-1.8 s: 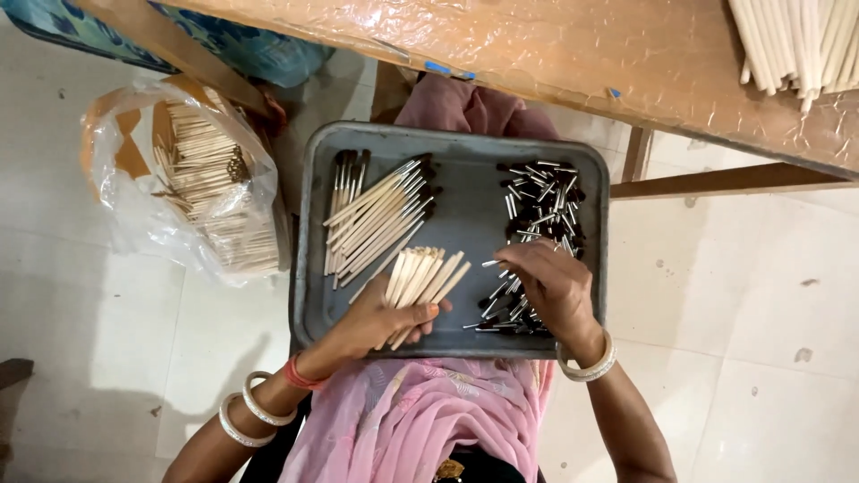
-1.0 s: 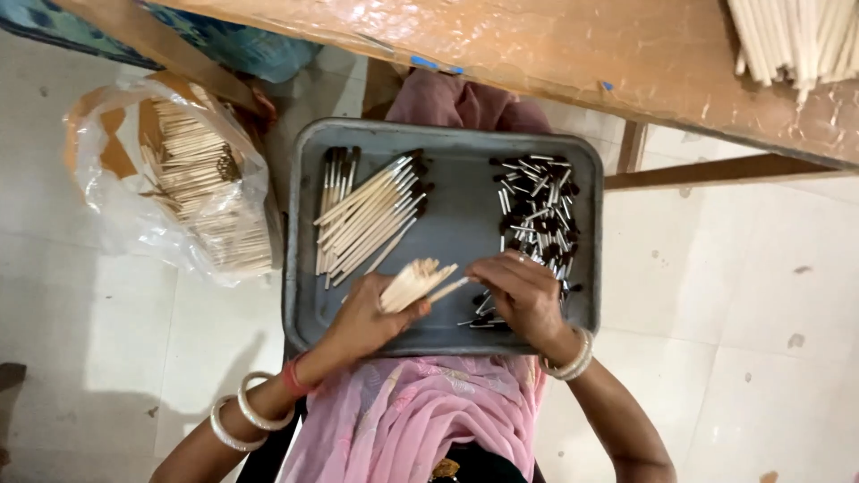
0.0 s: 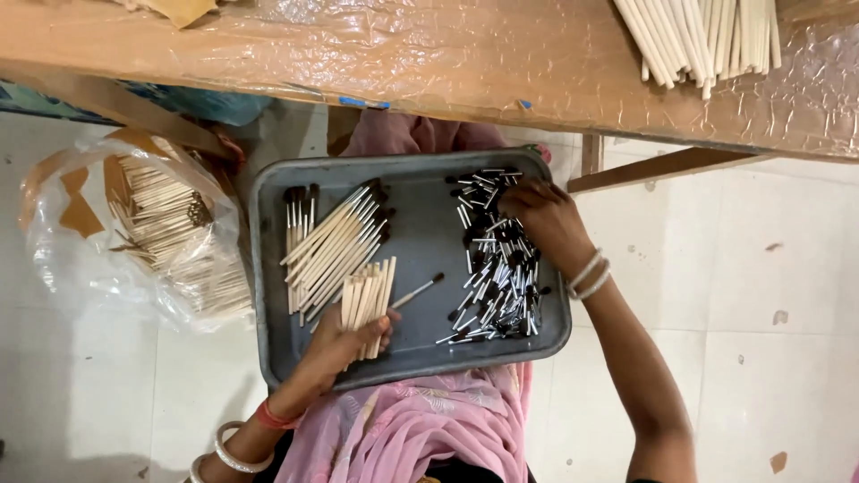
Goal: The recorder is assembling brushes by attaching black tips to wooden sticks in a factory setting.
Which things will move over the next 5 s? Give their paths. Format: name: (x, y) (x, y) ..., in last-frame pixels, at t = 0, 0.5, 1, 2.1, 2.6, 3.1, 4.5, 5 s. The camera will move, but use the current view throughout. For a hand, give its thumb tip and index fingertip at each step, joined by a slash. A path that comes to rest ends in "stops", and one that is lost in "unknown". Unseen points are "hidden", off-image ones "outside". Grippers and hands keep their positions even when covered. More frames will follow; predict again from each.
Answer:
bundle of wooden sticks: (366, 302) (378, 309) (392, 326) (371, 304) (372, 303) (390, 313) (395, 326) (352, 302)
black brush tip: hidden (461, 280) (436, 283) (390, 232) (390, 232) (390, 232) hidden hidden
black brush tip: hidden hidden hidden (462, 274) (449, 287) (427, 292) hidden hidden
left hand: (386, 320)/(391, 315) (399, 325)/(407, 333) (385, 335)/(392, 319) (396, 319)/(398, 322) (394, 321)/(395, 320) (385, 332)/(394, 318) (375, 339)/(386, 308) (374, 311)/(382, 315)
right hand: (518, 215)/(504, 209) (476, 272)/(467, 264) (448, 279)/(441, 273) (480, 269)/(465, 262) (472, 282)/(450, 275) (460, 288)/(436, 280) (439, 284)/(430, 277) (462, 304)/(458, 294)

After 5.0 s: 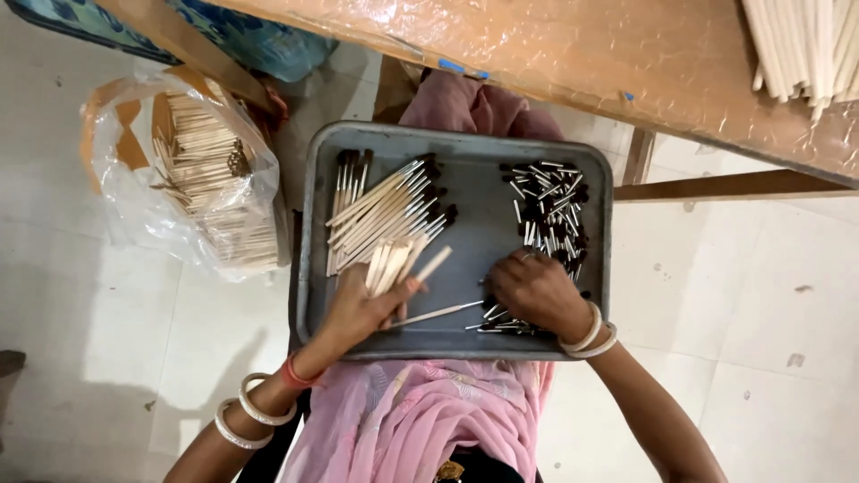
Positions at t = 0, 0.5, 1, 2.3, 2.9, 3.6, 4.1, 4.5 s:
bundle of wooden sticks: (391, 271) (408, 286) (396, 265) (403, 280) (416, 284) (402, 287) (394, 278) (415, 294)
black brush tip: hidden hidden hidden hidden (515, 276) (468, 261) stops
left hand: (413, 283)/(417, 288) (434, 302)/(433, 300) (377, 286)/(381, 256) (425, 298)/(429, 308) (439, 305)/(442, 321) (377, 302)/(388, 265) (424, 295)/(428, 309) (430, 308)/(436, 294)
right hand: (498, 289)/(496, 278) (506, 269)/(501, 263) (498, 259)/(493, 233) (544, 263)/(547, 249) (539, 276)/(524, 264) (492, 253)/(499, 231) (511, 266)/(501, 256) (488, 276)/(484, 271)

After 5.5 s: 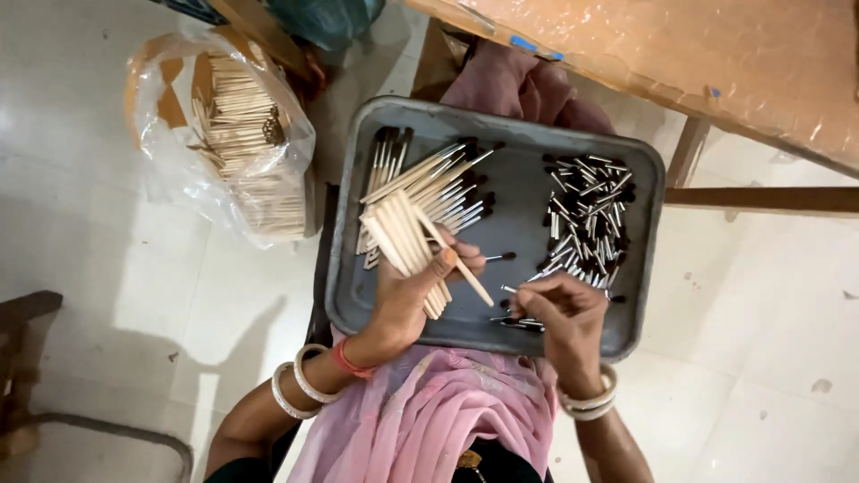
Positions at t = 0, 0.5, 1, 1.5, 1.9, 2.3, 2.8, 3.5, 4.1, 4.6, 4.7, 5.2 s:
bundle of wooden sticks: (405, 248) (394, 257) (395, 261) (324, 188) (457, 272) (462, 276) (459, 280) (397, 232) (451, 273) (454, 279) (461, 299) (403, 250)
black brush tip: (511, 290) (506, 293) (496, 295) (490, 272) hidden hidden hidden hidden hidden hidden hidden hidden
black brush tip: hidden hidden hidden hidden hidden (600, 254) (566, 268) (528, 243) stops
black brush tip: hidden hidden hidden hidden hidden hidden hidden hidden (557, 278) (534, 278) (525, 278) (501, 247)
left hand: (446, 252)/(449, 239) (441, 258)/(436, 246) (448, 271)/(441, 263) (376, 201)/(377, 189) (468, 295)/(475, 289) (471, 297)/(473, 308) (469, 302)/(472, 312) (407, 257)/(418, 246) (467, 296)/(472, 312) (470, 307)/(473, 316) (462, 311)/(470, 306) (414, 268)/(420, 259)
right hand: (528, 292)/(526, 291) (519, 298)/(518, 296) (503, 298)/(499, 294) (508, 270)/(509, 242) (592, 260)/(586, 246) (578, 258)/(579, 251) (549, 261)/(543, 253) (551, 284)/(537, 272) (570, 269)/(574, 258) (550, 269)/(557, 261) (542, 266)/(548, 258) (524, 276)/(527, 270)

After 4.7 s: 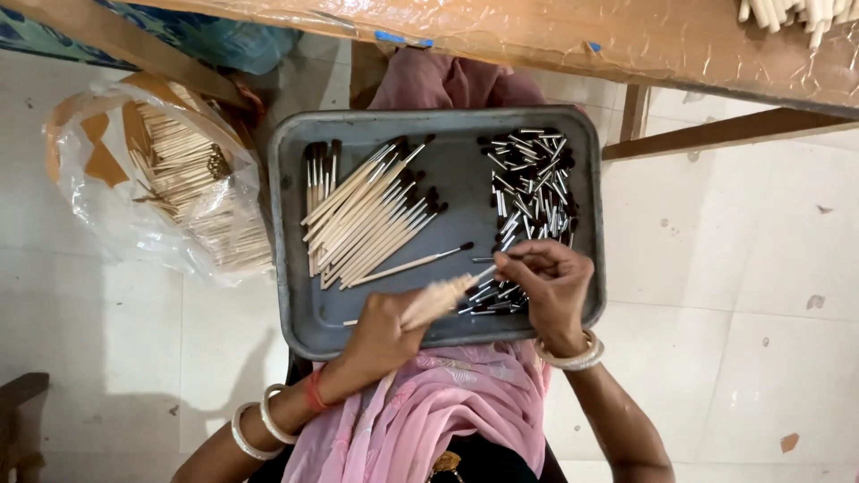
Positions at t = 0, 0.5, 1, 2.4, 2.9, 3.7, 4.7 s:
bundle of wooden sticks: (432, 302) (364, 263) (409, 283) (417, 284) (424, 293) (425, 277) (434, 279)
black brush tip: (489, 271) (460, 243) (460, 243) (460, 243) (460, 243) hidden hidden
left hand: (434, 313)/(442, 306) (378, 279)/(385, 269) (424, 301)/(434, 310) (434, 301)/(437, 315) (427, 307)/(435, 295) (429, 289)/(442, 285) (435, 291)/(439, 309)
right hand: (505, 256)/(510, 247) (493, 267)/(495, 260) (504, 252)/(501, 248) (509, 241)/(501, 239) (487, 250)/(487, 251) (552, 184)/(545, 176) (526, 252)/(520, 243)

